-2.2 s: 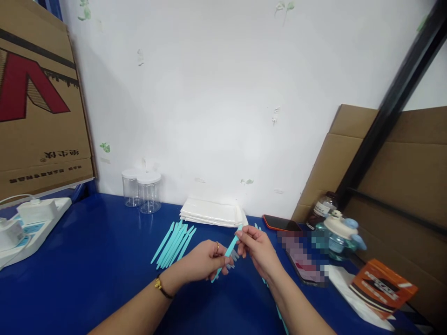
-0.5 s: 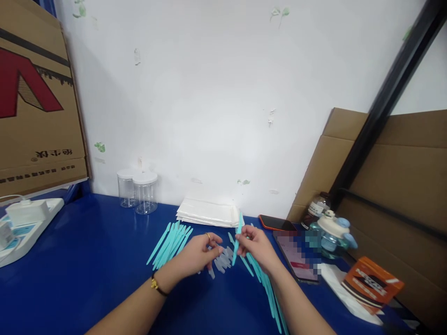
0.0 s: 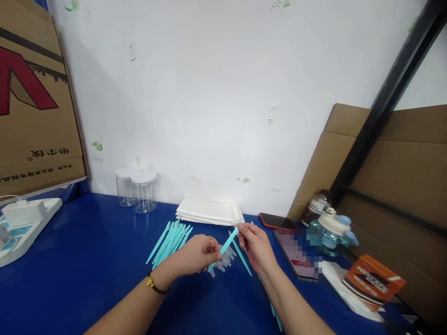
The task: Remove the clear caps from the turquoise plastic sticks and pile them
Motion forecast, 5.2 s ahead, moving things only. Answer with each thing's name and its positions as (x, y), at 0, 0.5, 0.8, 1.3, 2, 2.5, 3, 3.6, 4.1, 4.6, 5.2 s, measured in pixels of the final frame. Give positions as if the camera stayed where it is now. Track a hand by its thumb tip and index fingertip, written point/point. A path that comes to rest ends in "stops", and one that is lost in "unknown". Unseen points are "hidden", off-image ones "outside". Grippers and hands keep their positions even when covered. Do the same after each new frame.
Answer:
turquoise plastic stick: (224, 248) (205, 240) (166, 240) hidden hidden hidden hidden hidden hidden hidden hidden
clear cap: (238, 228) (249, 220) (239, 229) hidden hidden hidden hidden hidden hidden hidden hidden
turquoise plastic stick: hidden hidden hidden hidden (227, 251) (183, 226) hidden hidden hidden hidden hidden
clear cap: hidden hidden hidden hidden (237, 228) (226, 245) hidden hidden hidden hidden hidden
turquoise plastic stick: hidden hidden hidden hidden hidden hidden hidden (258, 243) (223, 249) (207, 245) hidden
clear cap: hidden hidden hidden hidden hidden hidden hidden (260, 222) (236, 229) (242, 228) hidden
left hand: (223, 259)/(216, 265) (200, 249)/(197, 250) (168, 245)/(166, 243) (177, 235)/(171, 236) (230, 261)/(223, 272) (179, 239)/(177, 238) (171, 246)/(171, 236) (215, 243)/(211, 243) (229, 259)/(221, 267) (212, 251)/(204, 255) (174, 246)/(171, 238)
right hand: (243, 222)/(240, 227) (248, 221)/(245, 227) (237, 231)/(239, 238) (241, 250)/(241, 250) (237, 226)/(232, 230) (226, 246)/(227, 250) (252, 242)/(255, 240) (254, 224)/(256, 234) (236, 228)/(229, 234) (244, 225)/(239, 231) (256, 236)/(257, 239)

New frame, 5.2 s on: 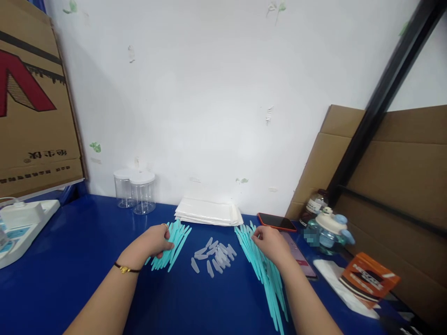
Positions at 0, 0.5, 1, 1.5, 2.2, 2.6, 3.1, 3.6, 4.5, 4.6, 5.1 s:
turquoise plastic stick: hidden hidden (222, 255) (174, 233) hidden hidden hidden hidden hidden hidden hidden
clear cap: hidden hidden (234, 229) (234, 238) hidden hidden hidden hidden hidden hidden hidden
turquoise plastic stick: hidden hidden hidden hidden (251, 255) (225, 247) (204, 241) hidden hidden hidden hidden
clear cap: hidden hidden hidden hidden hidden (236, 223) (235, 237) hidden hidden hidden hidden
turquoise plastic stick: hidden hidden hidden hidden hidden hidden hidden hidden (223, 244) (223, 248) (182, 227)
clear cap: hidden hidden hidden hidden hidden hidden hidden hidden (233, 222) (235, 227) (228, 245)
left hand: (173, 246)/(170, 239) (197, 236)/(193, 234) (228, 260)/(219, 271) (173, 238)/(171, 236) (190, 233)/(185, 232) (227, 251)/(225, 249) (204, 248)/(198, 254) (172, 248)/(173, 235) (225, 254)/(220, 260) (225, 257)/(219, 265) (180, 236)/(178, 235)
right hand: (255, 236)/(255, 238) (244, 239)/(245, 241) (234, 227)/(233, 234) (234, 238)/(236, 243) (249, 239)/(250, 241) (231, 232)/(234, 238) (235, 231)/(235, 240) (245, 235)/(250, 238) (230, 228)/(229, 236) (235, 225)/(231, 231) (228, 244)/(235, 252)

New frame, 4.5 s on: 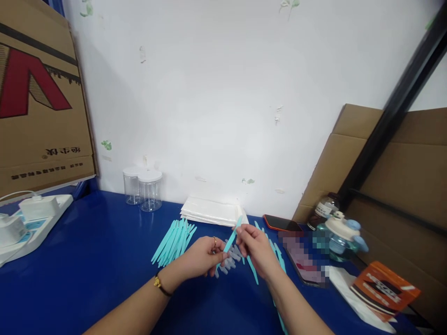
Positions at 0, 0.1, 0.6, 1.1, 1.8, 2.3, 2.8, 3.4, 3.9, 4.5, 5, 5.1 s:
turquoise plastic stick: (229, 245) (229, 248) (188, 225) hidden hidden hidden hidden hidden hidden hidden hidden hidden
clear cap: (240, 222) (241, 228) (233, 246) hidden hidden hidden hidden hidden hidden hidden hidden hidden
turquoise plastic stick: hidden hidden hidden hidden hidden hidden (230, 241) (201, 239) (185, 244) hidden hidden hidden
clear cap: hidden hidden hidden hidden hidden hidden (239, 221) (234, 242) hidden hidden hidden hidden
turquoise plastic stick: hidden hidden hidden hidden hidden hidden hidden hidden hidden (252, 249) (230, 252) (229, 249)
left hand: (231, 254)/(225, 261) (231, 257)/(224, 265) (186, 234)/(184, 234) (188, 233)/(177, 226) (175, 232)/(174, 210) (178, 234)/(175, 210) unknown
right hand: (237, 229)/(235, 236) (242, 226)/(238, 232) (233, 245)/(240, 253) (255, 234)/(254, 238) (247, 241)/(250, 245) (254, 245)/(253, 245) (233, 236)/(235, 241) (236, 237)/(242, 250) (247, 240)/(250, 243) (250, 245)/(251, 246) (240, 226)/(235, 231) (245, 222)/(239, 228)

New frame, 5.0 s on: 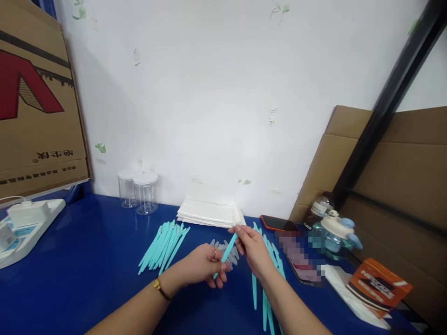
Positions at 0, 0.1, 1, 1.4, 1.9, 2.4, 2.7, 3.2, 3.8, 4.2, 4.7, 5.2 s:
turquoise plastic stick: (226, 254) (226, 252) (185, 237) hidden hidden hidden hidden hidden hidden hidden hidden hidden
clear cap: (237, 231) (239, 229) (227, 247) hidden hidden hidden hidden hidden hidden hidden hidden hidden
turquoise plastic stick: hidden hidden hidden hidden (234, 256) (189, 248) (179, 245) hidden hidden hidden hidden hidden
clear cap: hidden hidden hidden hidden (244, 230) (233, 248) hidden hidden hidden hidden hidden hidden
turquoise plastic stick: hidden hidden hidden hidden hidden hidden hidden hidden (225, 250) (207, 241) (181, 245) hidden
left hand: (231, 267)/(229, 273) (229, 265)/(226, 272) (189, 244)/(189, 234) (184, 243)/(178, 240) (225, 252)/(225, 251) (192, 247)/(193, 242) (179, 246)/(180, 240) (209, 246)/(205, 246) (231, 254)/(228, 266) (208, 247)/(207, 247) (182, 251)/(185, 238) (223, 255)/(219, 252)
right hand: (236, 227)/(232, 232) (242, 223)/(236, 229) (229, 245)/(234, 253) (252, 245)/(257, 248) (243, 229)/(246, 236) (233, 246)/(237, 251) (249, 242)/(250, 245) (253, 242)/(254, 242) (234, 230)/(230, 236) (242, 228)/(241, 241) (249, 249)/(255, 252) (250, 256)/(253, 255)

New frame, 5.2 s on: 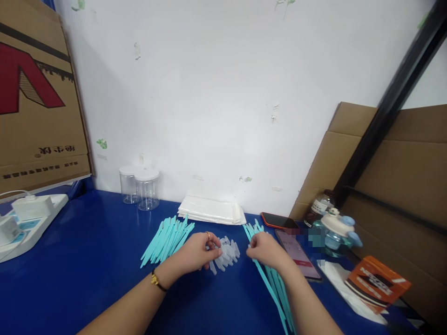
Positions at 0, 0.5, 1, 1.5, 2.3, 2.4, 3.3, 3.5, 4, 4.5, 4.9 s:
turquoise plastic stick: hidden (220, 258) (183, 239) hidden hidden hidden hidden hidden hidden hidden hidden
turquoise plastic stick: hidden hidden hidden hidden (216, 245) (203, 236) hidden hidden hidden hidden hidden
clear cap: hidden hidden hidden hidden (248, 221) (237, 232) hidden hidden hidden hidden hidden
turquoise plastic stick: hidden hidden hidden hidden hidden hidden hidden (229, 259) (206, 250) (185, 244) hidden
left hand: (224, 250)/(220, 247) (225, 259)/(216, 267) (184, 244)/(186, 233) (207, 238)/(203, 235) (213, 259)/(207, 262) (203, 248)/(201, 245) (213, 242)/(210, 238) (231, 255)/(229, 259) (213, 248)/(209, 246) (188, 238)/(184, 230) (202, 231)/(196, 228)
right hand: (250, 251)/(253, 250) (247, 223)/(247, 226) (251, 237)/(251, 235) (254, 233)/(257, 236) (248, 220)/(242, 226) (237, 230)/(237, 239) (248, 251)/(249, 251) (239, 231)/(240, 235) (245, 228)/(246, 232) (254, 233)/(252, 235) (250, 239)/(252, 239)

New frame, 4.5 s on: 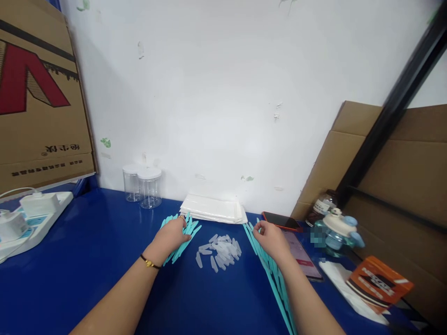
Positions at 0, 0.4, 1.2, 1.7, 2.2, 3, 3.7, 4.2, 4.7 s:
turquoise plastic stick: hidden hidden (222, 240) (222, 258) (195, 243) hidden hidden hidden hidden
clear cap: hidden hidden (224, 214) (239, 227) (227, 245) hidden hidden hidden hidden
left hand: (190, 236)/(186, 228) (203, 230)/(198, 226) (227, 238)/(223, 242) (227, 257)/(220, 262) (201, 240)/(199, 235) (216, 240)/(211, 241) (211, 235)/(205, 244) (187, 230)/(183, 222) (219, 239)/(216, 238)
right hand: (255, 232)/(254, 234) (251, 239)/(254, 238) (225, 240)/(227, 245) (241, 222)/(237, 228) (227, 242)/(230, 247) (257, 259)/(258, 257) (235, 235)/(236, 239) (256, 234)/(259, 236) (249, 231)/(253, 237)

